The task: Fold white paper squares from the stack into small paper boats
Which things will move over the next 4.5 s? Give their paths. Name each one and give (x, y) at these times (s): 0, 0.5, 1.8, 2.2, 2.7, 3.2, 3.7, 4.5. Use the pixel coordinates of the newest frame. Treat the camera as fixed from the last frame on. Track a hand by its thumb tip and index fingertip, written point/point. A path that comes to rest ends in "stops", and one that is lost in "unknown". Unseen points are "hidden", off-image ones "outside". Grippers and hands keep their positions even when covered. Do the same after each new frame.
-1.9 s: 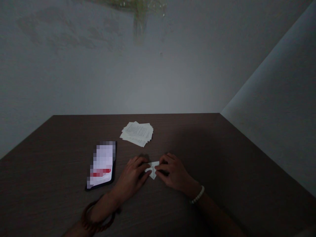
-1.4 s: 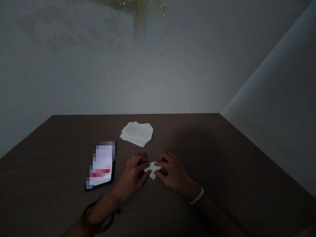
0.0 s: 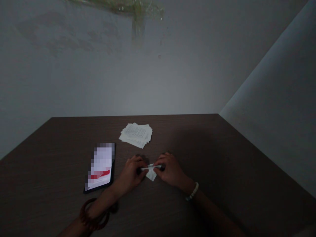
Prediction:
right hand: (154, 170)/(154, 168) (154, 170)/(154, 171) (157, 167)/(157, 167) (155, 168)/(157, 167) (157, 167)/(156, 165) (159, 168)/(158, 169) (163, 171)/(157, 170) (155, 171)/(153, 173)

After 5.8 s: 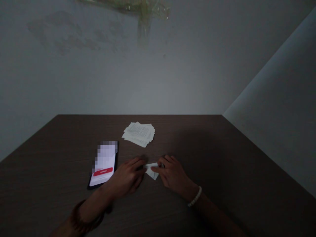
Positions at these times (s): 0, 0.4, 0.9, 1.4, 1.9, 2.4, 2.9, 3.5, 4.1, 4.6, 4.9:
left hand: (142, 174)/(147, 173) (142, 175)/(146, 173) (141, 175)/(146, 173) (142, 175)/(145, 174) (142, 175)/(145, 174) (145, 175)/(146, 172) (146, 169)/(145, 171) (148, 169)/(149, 169) (146, 173)/(151, 170) (147, 168)/(148, 169) (147, 168)/(149, 171)
right hand: (159, 171)/(152, 171) (159, 172)/(152, 169) (158, 174)/(146, 169) (168, 168)/(158, 168) (170, 168)/(164, 169) (163, 169)/(160, 167) (162, 163)/(162, 165) (158, 168)/(158, 166) (161, 170)/(156, 168) (158, 166)/(157, 166) (157, 167)/(158, 168)

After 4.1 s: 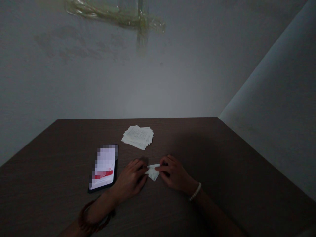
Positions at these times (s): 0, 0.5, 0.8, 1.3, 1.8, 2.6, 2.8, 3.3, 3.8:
left hand: (146, 175)/(151, 172) (146, 170)/(148, 171) (146, 170)/(148, 173) (145, 173)/(147, 175) (146, 175)/(145, 178) (144, 178)/(147, 176) (145, 178)/(147, 177) (145, 174)/(144, 176) (146, 172)/(144, 173)
right hand: (160, 172)/(155, 170) (157, 168)/(156, 168) (157, 169)/(157, 170) (162, 171)/(157, 170) (154, 174)/(153, 172) (162, 172)/(157, 169) (164, 172)/(159, 168) (161, 169)/(163, 171) (158, 174)/(158, 170)

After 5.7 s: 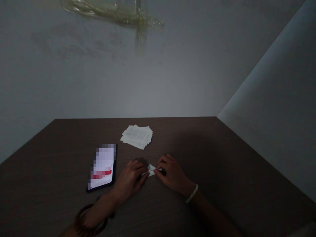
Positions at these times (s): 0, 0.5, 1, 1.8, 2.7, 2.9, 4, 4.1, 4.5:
left hand: (147, 173)/(149, 174) (147, 172)/(148, 175) (147, 173)/(148, 176) (146, 172)/(147, 175) (149, 174)/(150, 174) (149, 174)/(150, 174) (148, 181)/(156, 178) stops
right hand: (156, 171)/(158, 171) (154, 171)/(156, 170) (155, 171)/(157, 168) (168, 171)/(162, 171) (158, 174)/(158, 173) (158, 172)/(158, 173) (163, 177)/(158, 177) (163, 178)/(158, 177) (168, 178)/(160, 179)

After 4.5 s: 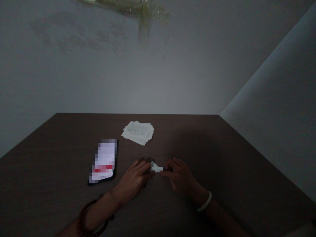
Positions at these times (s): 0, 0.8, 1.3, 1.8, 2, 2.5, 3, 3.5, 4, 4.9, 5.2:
left hand: (148, 177)/(156, 175) (148, 172)/(154, 169) (144, 173)/(154, 168) (139, 172)/(144, 169) (140, 171)/(144, 167) (146, 173)/(154, 169) (144, 174)/(150, 170) (146, 171)/(152, 168) (144, 172)/(153, 172) (143, 174)/(152, 172) (142, 175)/(150, 172)
right hand: (168, 174)/(160, 175) (166, 179)/(159, 173) (165, 180)/(155, 170) (165, 180)/(155, 170) (164, 178)/(155, 171) (163, 175)/(157, 171) (168, 174)/(159, 167) (162, 171)/(163, 171) (157, 166)/(155, 167) (153, 167)/(154, 168) (154, 168)/(154, 167)

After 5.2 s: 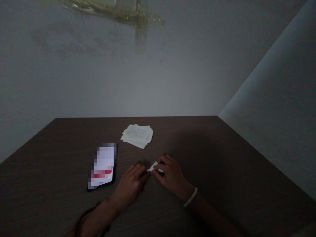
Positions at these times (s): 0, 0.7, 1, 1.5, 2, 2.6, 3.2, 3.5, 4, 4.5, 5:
right hand: (154, 171)/(154, 170) (167, 170)/(165, 167) (162, 168)/(162, 165) (159, 172)/(161, 170) (163, 172)/(161, 173) (157, 172)/(157, 171) (159, 181)/(152, 177) (154, 184)/(151, 178) (154, 186)/(149, 182) (154, 186)/(148, 179) (154, 185)/(149, 178)

